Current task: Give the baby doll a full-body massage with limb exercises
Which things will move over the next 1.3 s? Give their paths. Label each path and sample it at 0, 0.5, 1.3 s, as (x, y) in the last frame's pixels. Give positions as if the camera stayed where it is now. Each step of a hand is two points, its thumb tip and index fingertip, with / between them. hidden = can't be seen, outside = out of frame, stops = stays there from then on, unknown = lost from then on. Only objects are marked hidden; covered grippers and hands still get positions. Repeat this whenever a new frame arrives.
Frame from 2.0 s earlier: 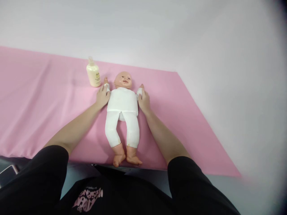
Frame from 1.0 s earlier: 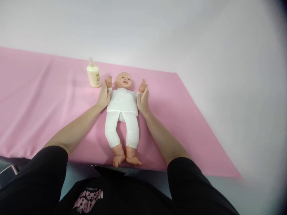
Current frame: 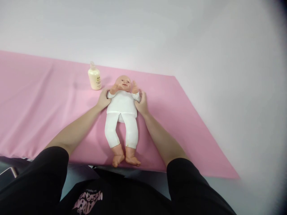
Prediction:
left hand: (113, 98)/(111, 91) (114, 98)/(112, 93) (111, 93)/(104, 83)

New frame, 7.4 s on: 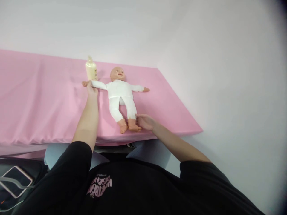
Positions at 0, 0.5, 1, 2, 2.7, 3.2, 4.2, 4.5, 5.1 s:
right hand: (134, 116)/(129, 117) (137, 119)/(132, 119) (139, 112)/(129, 113) (146, 104)/(137, 113) (139, 104)/(131, 113) (144, 121)/(133, 122) (140, 118)/(131, 123) (145, 120)/(134, 122) (134, 96)/(130, 101)

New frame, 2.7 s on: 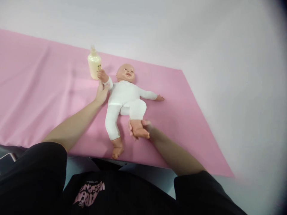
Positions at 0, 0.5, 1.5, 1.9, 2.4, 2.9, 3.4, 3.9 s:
left hand: (110, 83)/(109, 78) (92, 76)/(98, 77) unknown
right hand: (143, 121)/(131, 129) (146, 146)/(130, 145) (141, 141)/(128, 143) (147, 147)/(130, 145) (140, 105)/(134, 111) (144, 136)/(131, 138) (145, 135)/(132, 136) (140, 103)/(134, 110)

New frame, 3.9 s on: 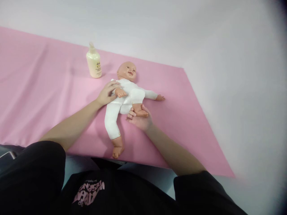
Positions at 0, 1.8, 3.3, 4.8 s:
left hand: (121, 96)/(121, 88) (96, 76)/(98, 75) (91, 78)/(97, 77) (89, 76)/(93, 74)
right hand: (139, 102)/(134, 109) (150, 132)/(136, 135) (140, 146)/(130, 148) (146, 125)/(131, 132)

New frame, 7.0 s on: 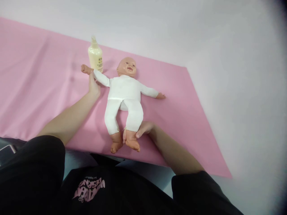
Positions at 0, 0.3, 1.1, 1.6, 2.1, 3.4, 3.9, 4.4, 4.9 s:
left hand: (89, 71)/(95, 70) (99, 72)/(100, 68) (117, 86)/(117, 76) (92, 70)/(95, 71) (113, 82)/(111, 73) (95, 70)/(101, 70) (123, 97)/(124, 88) (89, 70)/(98, 69) (98, 72)/(101, 69)
right hand: (137, 137)/(126, 142) (150, 142)/(133, 142) (146, 105)/(135, 111) (142, 147)/(125, 142) (158, 117)/(142, 122) (147, 140)/(134, 141) (142, 102)/(133, 108) (147, 128)/(133, 133) (147, 134)/(132, 137)

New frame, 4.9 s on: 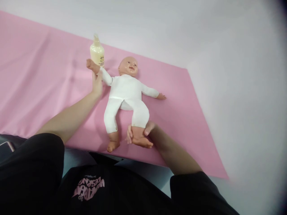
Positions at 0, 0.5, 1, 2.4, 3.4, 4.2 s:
left hand: (99, 70)/(102, 67) (122, 96)/(125, 85) unknown
right hand: (147, 134)/(133, 136) (144, 103)/(134, 105) (138, 136)/(126, 133) (144, 111)/(131, 107) (156, 124)/(138, 125) (142, 116)/(130, 112)

